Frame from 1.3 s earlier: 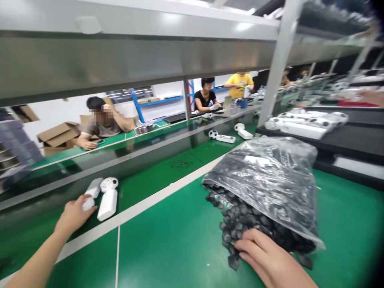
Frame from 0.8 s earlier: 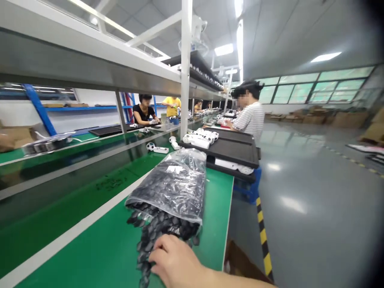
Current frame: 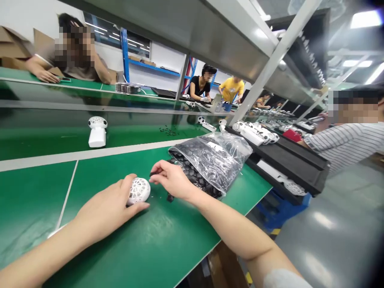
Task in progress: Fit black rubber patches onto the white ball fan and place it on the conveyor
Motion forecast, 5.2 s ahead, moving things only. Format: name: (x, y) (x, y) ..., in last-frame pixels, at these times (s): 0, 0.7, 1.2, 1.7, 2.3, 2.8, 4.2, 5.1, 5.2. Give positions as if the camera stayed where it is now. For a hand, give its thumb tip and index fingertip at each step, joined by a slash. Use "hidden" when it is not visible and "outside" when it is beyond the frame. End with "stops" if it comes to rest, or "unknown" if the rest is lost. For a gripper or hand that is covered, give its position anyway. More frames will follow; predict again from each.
white handheld ball fan: (135, 192) (135, 193) (135, 193) (136, 192) (135, 193) (136, 195) (127, 193) stops
black rubber patch: (151, 174) (156, 179) (146, 190) (136, 202) (137, 201) (140, 202) (128, 200) (122, 204) hidden
black rubber patch: hidden hidden hidden hidden hidden (177, 165) (144, 196) (137, 206) (134, 208)
left hand: (148, 199)/(139, 181) (136, 205)/(139, 176) (145, 203)/(139, 178) (143, 202)/(142, 180) (143, 201)/(142, 182) (136, 206)/(140, 179) (130, 204)/(142, 177) (139, 210)/(144, 182) (133, 211)/(145, 180)
right hand: (152, 177)/(151, 174) (155, 179)/(152, 180) (139, 201)/(144, 201) (138, 204)/(138, 181) (138, 204)/(137, 182) (175, 169)/(178, 168) (146, 196)/(143, 197) (149, 177)/(149, 177) (162, 164)/(163, 167)

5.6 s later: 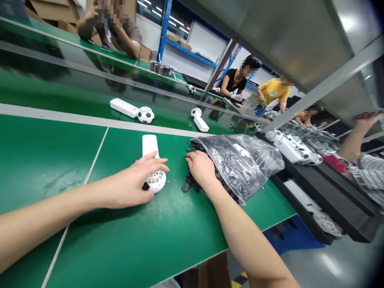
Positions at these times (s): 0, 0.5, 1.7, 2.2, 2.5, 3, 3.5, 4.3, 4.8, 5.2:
black rubber patch: hidden (171, 177) hidden (154, 186) (154, 188) (155, 186) (140, 176) hidden hidden hidden
black rubber patch: hidden hidden hidden hidden hidden hidden (166, 171) (156, 181) stops
left hand: (152, 191)/(168, 174) (148, 194)/(166, 176) (156, 192)/(166, 171) (156, 191)/(165, 171) (155, 191)/(167, 172) (160, 193)/(162, 172) (143, 181)/(158, 164) (156, 183)/(161, 174) stops
right hand: (188, 158)/(186, 158) (169, 180)/(169, 181) (153, 190)/(162, 180) (155, 186)/(161, 180) (169, 165)/(171, 165) (189, 158)/(185, 158) (168, 172)/(167, 173) (155, 180)/(161, 181) stops

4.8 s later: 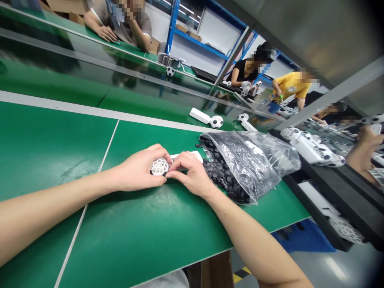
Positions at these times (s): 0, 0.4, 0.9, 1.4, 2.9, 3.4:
white handheld ball fan: (167, 163) (167, 165) (167, 163) (104, 84) (133, 91) (133, 91)
left hand: (164, 177)/(170, 167) (164, 175)/(169, 168) (150, 187)/(171, 161) (122, 111)/(118, 92) (124, 118)/(117, 107) (123, 115)/(119, 109)
right hand: (164, 175)/(170, 175) (163, 173)/(171, 173) (188, 153)/(190, 148) (190, 152)/(194, 144) (147, 144)/(148, 134) (152, 113)/(158, 116)

